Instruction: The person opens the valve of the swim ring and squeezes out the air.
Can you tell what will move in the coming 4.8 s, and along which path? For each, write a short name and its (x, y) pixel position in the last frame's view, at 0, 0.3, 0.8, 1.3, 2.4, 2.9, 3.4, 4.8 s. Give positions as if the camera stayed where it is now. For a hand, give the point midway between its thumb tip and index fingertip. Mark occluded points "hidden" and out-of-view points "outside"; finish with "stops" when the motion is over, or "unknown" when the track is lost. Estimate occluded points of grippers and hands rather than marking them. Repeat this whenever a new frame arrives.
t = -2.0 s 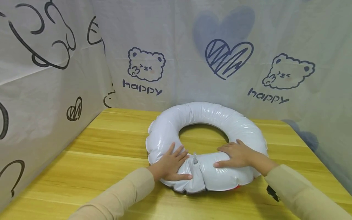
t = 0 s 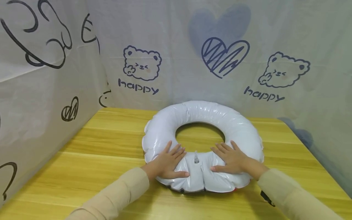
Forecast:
right hand: (209, 155) (209, 155) (209, 157) (209, 158) (208, 160) stops

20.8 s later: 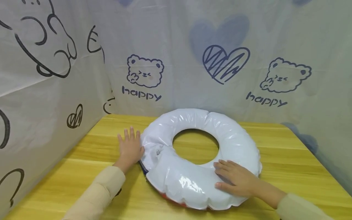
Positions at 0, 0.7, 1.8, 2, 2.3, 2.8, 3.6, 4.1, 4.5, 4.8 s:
left hand: (143, 137) (186, 160) (198, 179) unknown
right hand: (212, 173) (208, 169) (203, 173) stops

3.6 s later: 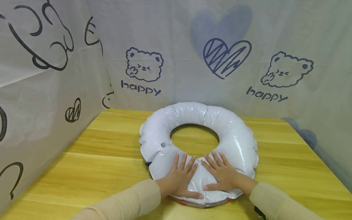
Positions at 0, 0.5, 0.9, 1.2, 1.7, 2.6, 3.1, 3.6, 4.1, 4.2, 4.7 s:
right hand: (200, 170) (200, 170) (200, 171) (200, 170) (206, 158) (212, 160) (207, 164) (203, 163) (209, 164) (209, 165) (206, 167)

